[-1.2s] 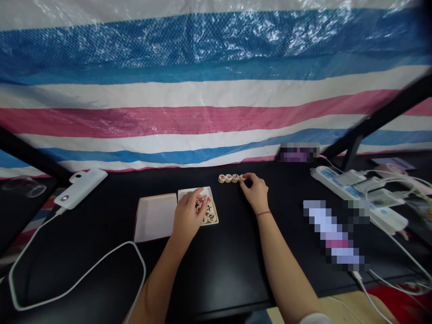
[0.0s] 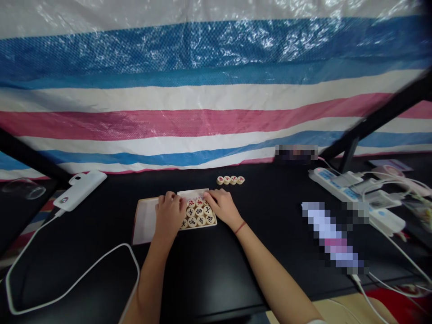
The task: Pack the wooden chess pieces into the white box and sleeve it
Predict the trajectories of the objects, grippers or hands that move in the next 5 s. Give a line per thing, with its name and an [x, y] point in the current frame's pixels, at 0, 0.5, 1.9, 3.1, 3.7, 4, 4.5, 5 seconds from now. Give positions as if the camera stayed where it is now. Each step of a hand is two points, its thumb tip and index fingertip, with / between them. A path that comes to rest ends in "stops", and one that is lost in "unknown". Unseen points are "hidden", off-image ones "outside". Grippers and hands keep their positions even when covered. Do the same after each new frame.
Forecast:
round wooden chess piece, red character: hidden hidden [203, 197] [222, 191] hidden hidden hidden hidden
round wooden chess piece, red character: hidden hidden [198, 195] [203, 198] [221, 189] stops
left hand: [183, 199]/[182, 202] [184, 201]/[184, 204] [197, 197]/[196, 195] [200, 204]/[202, 195] [186, 196]/[187, 189] [188, 199]/[190, 196] [193, 202]/[196, 199] [191, 203]/[190, 204]
right hand: [205, 193]/[205, 199] [205, 194]/[205, 199] [201, 202]/[197, 194] [205, 201]/[203, 196] [222, 193]/[221, 191] [221, 189]/[219, 186] [201, 201]/[195, 199] [201, 204]/[199, 207]

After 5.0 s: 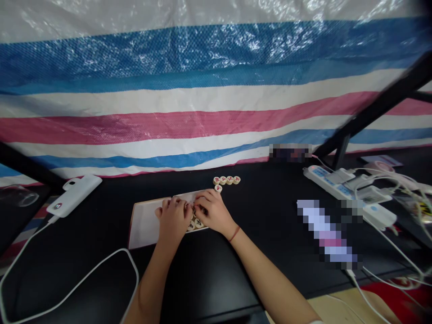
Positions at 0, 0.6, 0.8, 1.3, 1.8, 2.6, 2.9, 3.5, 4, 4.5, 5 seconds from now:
round wooden chess piece, red character: hidden hidden [193, 201] [234, 181] [227, 188] [226, 187] stops
left hand: [187, 205]/[186, 206] [192, 203]/[191, 199] [195, 204]/[192, 198] [191, 201]/[190, 195] [191, 201]/[191, 196] [191, 202]/[191, 197] [187, 203]/[189, 199] [194, 206]/[198, 200] [195, 204]/[199, 202] [195, 202]/[199, 194] [195, 202]/[196, 192]
right hand: [196, 206]/[195, 208] [195, 208]/[190, 200] [196, 206]/[190, 200] [233, 181]/[233, 176] [226, 191]/[224, 185] [226, 192]/[226, 189] [227, 191]/[226, 186] [207, 199]/[201, 200] [207, 196]/[202, 197] [197, 205]/[195, 196] [199, 205]/[197, 196]

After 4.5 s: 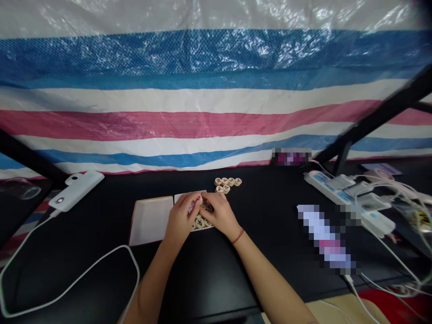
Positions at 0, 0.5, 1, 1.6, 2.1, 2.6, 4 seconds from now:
round wooden chess piece, red character: hidden [203, 199] [232, 182] [234, 190] [233, 192] hidden hidden
round wooden chess piece, red character: hidden [197, 197] [190, 197] [193, 199] [199, 207] [233, 188] [233, 187]
left hand: [197, 202]/[201, 194] [197, 202]/[198, 193] [192, 199]/[192, 192] [197, 203]/[193, 196] [197, 210]/[203, 198] [203, 209]/[202, 192] [201, 207]/[202, 197]
right hand: [199, 205]/[197, 197] [201, 205]/[199, 196] [230, 188]/[231, 182] [234, 193]/[233, 193] [199, 211]/[201, 208] [233, 191]/[230, 185] [232, 192]/[233, 189]

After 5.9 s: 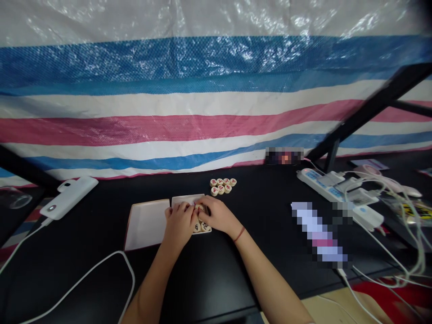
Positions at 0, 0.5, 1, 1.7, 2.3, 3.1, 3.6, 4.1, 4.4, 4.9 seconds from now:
round wooden chess piece, red character: hidden hidden hidden hidden [205, 207] [212, 197] [228, 186] [239, 190] [237, 191] [233, 194]
left hand: [193, 210]/[194, 210] [194, 211]/[195, 210] [194, 210]/[195, 210] [195, 210]/[196, 210] [194, 211]/[197, 211] [192, 205]/[197, 197] [196, 207]/[196, 199] [195, 207]/[194, 199] [195, 208]/[196, 201] [196, 212]/[198, 206]
right hand: [200, 211]/[194, 207] [201, 208]/[194, 207] [200, 207]/[196, 205] [202, 212]/[196, 207] [201, 210]/[196, 206] [207, 199]/[202, 193] [223, 187]/[224, 182] [237, 190]/[236, 188] [234, 190]/[237, 188] [194, 214]/[194, 208]

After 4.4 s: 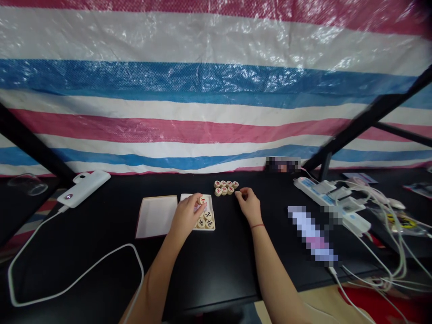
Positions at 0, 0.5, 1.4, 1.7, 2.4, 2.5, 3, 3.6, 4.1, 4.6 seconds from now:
round wooden chess piece, red character: [202, 200] [205, 203] [238, 191] stops
left hand: [202, 205]/[203, 198] [203, 208]/[204, 203] [180, 201]/[183, 197] [180, 201]/[183, 198] [179, 201]/[181, 198] [179, 201]/[182, 198] [185, 205]/[184, 210] [187, 208]/[187, 213] [188, 211]/[190, 209] [197, 209]/[196, 206]
right hand: [237, 192]/[239, 190] [203, 209]/[203, 203] [236, 195]/[235, 191] [236, 195]/[235, 191] [237, 193]/[238, 190] [239, 192]/[239, 189] [209, 200]/[205, 204] [209, 200]/[205, 202] [212, 198]/[207, 201] [198, 214]/[195, 208]

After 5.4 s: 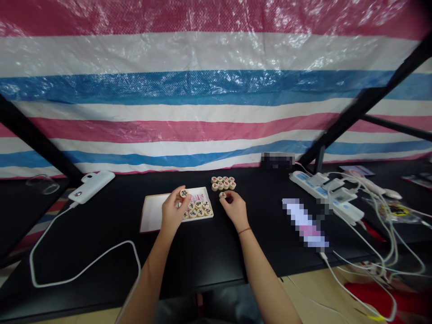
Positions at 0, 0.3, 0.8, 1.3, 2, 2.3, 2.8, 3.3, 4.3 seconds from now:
round wooden chess piece, black character: [183, 193] [186, 199] [198, 204] [216, 193] [218, 191] stops
left hand: [187, 195]/[184, 187] [191, 201]/[188, 194] [195, 206]/[199, 200] [192, 204]/[193, 196] [190, 203]/[192, 198] stops
right hand: [222, 195]/[223, 194] [218, 195]/[218, 193] [196, 209]/[197, 202] [217, 197]/[214, 191] [219, 194]/[216, 190] [218, 195]/[216, 190] [217, 194]/[218, 192] [264, 173]/[272, 167] [229, 179]/[225, 179]

